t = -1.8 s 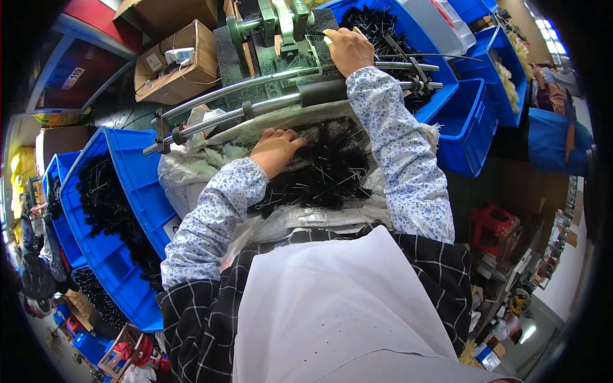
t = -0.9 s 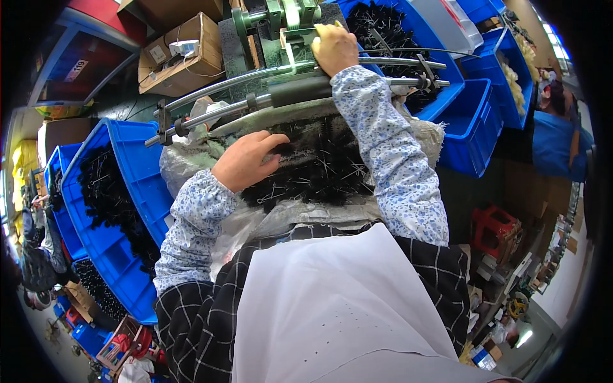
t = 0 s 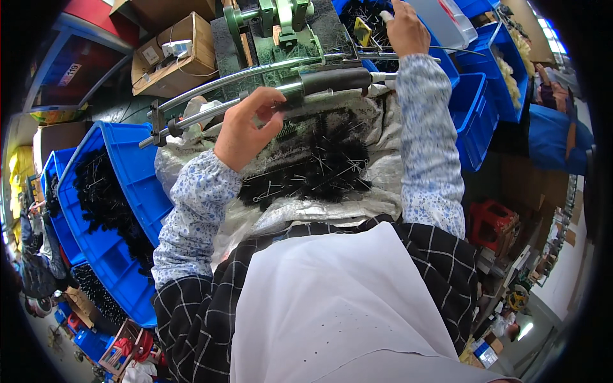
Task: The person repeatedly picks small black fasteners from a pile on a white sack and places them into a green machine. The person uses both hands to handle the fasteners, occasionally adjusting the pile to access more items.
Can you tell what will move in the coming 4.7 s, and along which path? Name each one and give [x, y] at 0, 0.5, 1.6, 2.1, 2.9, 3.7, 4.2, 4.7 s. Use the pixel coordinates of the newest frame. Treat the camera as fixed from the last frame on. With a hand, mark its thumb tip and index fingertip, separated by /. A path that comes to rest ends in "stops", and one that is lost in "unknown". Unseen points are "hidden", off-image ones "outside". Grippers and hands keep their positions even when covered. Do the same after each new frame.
sliding machine carriage with black grip: [335, 80] [335, 80] [300, 87] [327, 81] [324, 83] [324, 83] [298, 87] [332, 80]
small black wire brush: [290, 101] [323, 31] [300, 28] [322, 25] hidden hidden hidden hidden
small black wire brush: hidden hidden [274, 120] [272, 112] [328, 44] [309, 23] [298, 27] [328, 25]
small black wire brush: hidden hidden hidden hidden hidden hidden [272, 140] [281, 121]
left hand: [281, 115]/[283, 99] [289, 142]/[287, 114] [274, 130]/[273, 111] [263, 124]/[265, 104] [306, 130]/[305, 106] [297, 167]/[300, 150] [284, 151]/[276, 134] [269, 130]/[275, 111]
right hand: [382, 16]/[386, 5] [336, 41]/[331, 31] [313, 36]/[315, 25] [335, 31]/[337, 22] [339, 55]/[334, 44] [326, 28]/[324, 17] [311, 37]/[314, 25] [338, 30]/[340, 20]

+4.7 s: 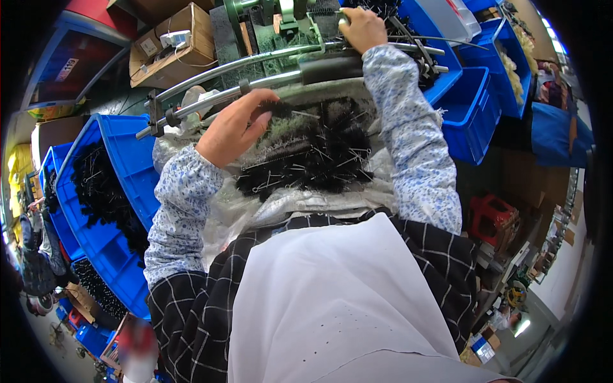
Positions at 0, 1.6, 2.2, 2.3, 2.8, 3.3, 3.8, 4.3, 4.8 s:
sliding machine carriage with black grip: [331, 69] [330, 69] [284, 78] [301, 73] [335, 67] [335, 67] [335, 67] [335, 67] [304, 73]
small black wire brush: [280, 109] [321, 13] [286, 22] [302, 15] hidden hidden hidden hidden hidden
small black wire brush: hidden hidden [295, 120] [289, 116] [303, 104] [335, 30] [316, 15] [312, 13] [302, 16]
left hand: [268, 119]/[274, 99] [310, 143]/[320, 124] [289, 133]/[295, 111] [284, 129]/[288, 107] [297, 112]/[301, 94] [317, 118]/[317, 94] [321, 155]/[331, 140] [309, 151]/[323, 141] [287, 145]/[295, 127]
right hand: [338, 19]/[340, 9] [335, 20]/[339, 7] [302, 25]/[304, 15] [316, 24]/[319, 12] [376, 4]/[376, 3] [344, 38]/[342, 32] [331, 18]/[326, 11] [328, 15]/[321, 8] [317, 25]/[319, 13]

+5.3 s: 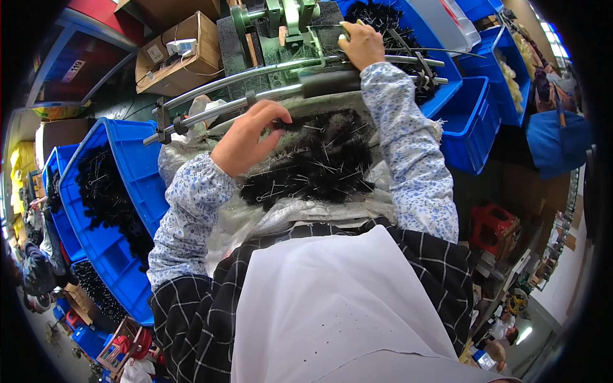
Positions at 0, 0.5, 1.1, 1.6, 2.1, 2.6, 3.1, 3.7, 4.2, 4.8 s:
sliding machine carriage with black grip: [330, 82] [333, 82] [333, 82] [333, 82] [297, 89] [336, 81] [328, 83] [328, 83] [328, 83] [287, 91]
small black wire brush: [284, 125] [321, 106] [321, 27] [318, 24] [298, 32] [328, 27] hidden hidden hidden hidden
small black wire brush: hidden hidden hidden [309, 142] [294, 137] [289, 117] [324, 96] [319, 28] [322, 26] [290, 34]
left hand: [280, 134]/[287, 119] [309, 115]/[314, 99] [304, 138]/[321, 128] [299, 150]/[309, 135] [291, 146]/[296, 130] [285, 128]/[292, 110] [318, 108]/[320, 89] [298, 174]/[308, 158] [300, 168]/[308, 151] [301, 153]/[305, 132]
right hand: [338, 35]/[340, 24] [368, 32]/[373, 25] [337, 33]/[331, 24] [331, 29]/[330, 18] [312, 39]/[314, 28] [347, 28]/[349, 21] [347, 78]/[342, 61] [336, 32]/[328, 25] [335, 34]/[339, 18] [304, 38]/[307, 28]

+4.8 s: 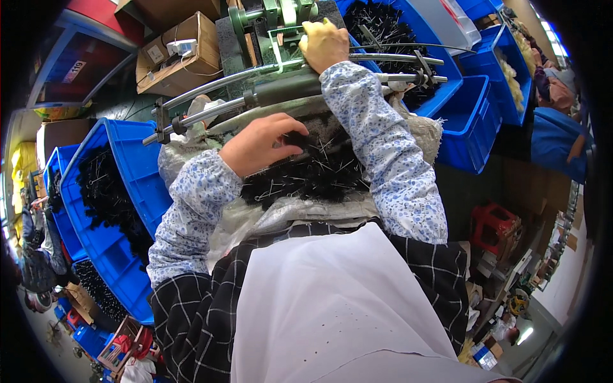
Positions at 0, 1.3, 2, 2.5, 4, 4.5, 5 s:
sliding machine carriage with black grip: [287, 90] [337, 82] [337, 82] [337, 82] [337, 82] [283, 90] [331, 82]
small black wire brush: [298, 140] [187, 211] [216, 188] [293, 136] [328, 29] [289, 34] hidden
small black wire brush: hidden hidden hidden hidden hidden [272, 139] [283, 128]
left hand: [299, 152]/[304, 132] [185, 210]/[180, 193] [206, 195]/[206, 183] [286, 150]/[276, 131] [278, 168]/[278, 156] [267, 147]/[264, 131] [273, 139]/[271, 125]
right hand: [304, 37]/[307, 28] [295, 160]/[296, 151] [306, 162]/[296, 148] [297, 152]/[285, 127] [339, 37]/[344, 25] [303, 37]/[306, 30] [355, 21]/[357, 21]

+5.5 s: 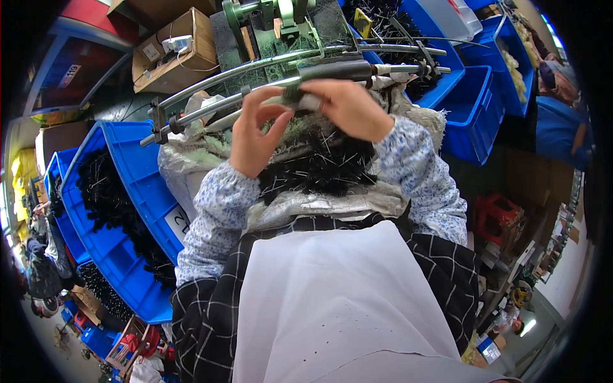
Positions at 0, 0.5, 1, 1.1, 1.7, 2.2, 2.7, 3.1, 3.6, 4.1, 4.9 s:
sliding machine carriage with black grip: [335, 72] [335, 72] [335, 72] [335, 72] [278, 84] [328, 74] stops
small black wire brush: [293, 95] [313, 18] [307, 15] [309, 16] [282, 26] hidden hidden hidden hidden hidden hidden
small black wire brush: hidden hidden hidden [270, 149] [274, 129] [283, 123] [302, 95] [313, 19] [312, 18] [319, 18] [330, 14]
small black wire brush: hidden hidden hidden hidden hidden hidden hidden hidden [285, 145] [258, 140] [296, 127]
left hand: [290, 120]/[283, 100] [282, 189]/[282, 172] [276, 169]/[277, 152] [272, 161]/[274, 141] [269, 135]/[266, 119] [274, 133]/[277, 114] [298, 111]/[293, 88] [302, 156]/[315, 144] [287, 156]/[287, 140] [273, 141]/[258, 134] [285, 136]/[287, 120]
right hand: [311, 94]/[303, 78] [330, 21]/[323, 16] [321, 21]/[318, 12] [321, 22]/[321, 8] [297, 27]/[300, 24] [344, 10]/[347, 12] [324, 89]/[318, 75] [330, 22]/[322, 16] [325, 21]/[321, 14] [331, 25]/[333, 10] [341, 12]/[344, 12]

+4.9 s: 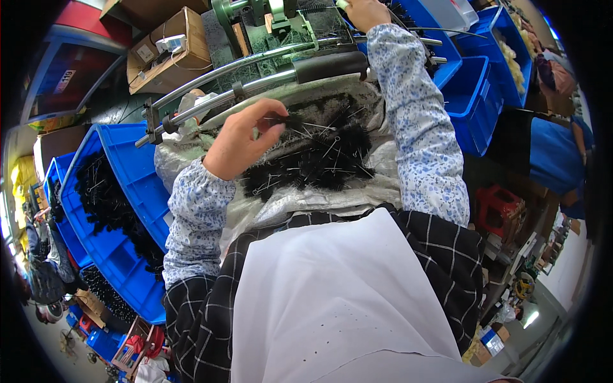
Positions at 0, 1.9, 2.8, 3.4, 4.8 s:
sliding machine carriage with black grip: [330, 66] [305, 71] [330, 66] [330, 66] [295, 73]
small black wire brush: [290, 122] [302, 13] hidden hidden hidden
small black wire brush: hidden hidden [314, 112] [315, 15] [293, 14]
left hand: [279, 131]/[282, 115] [293, 148]/[306, 135] [304, 122]/[307, 110] [313, 167]/[322, 137] [280, 160]/[277, 142]
right hand: [335, 5]/[338, 5] [316, 22]/[318, 9] outside [333, 23]/[331, 18] [307, 21]/[308, 10]

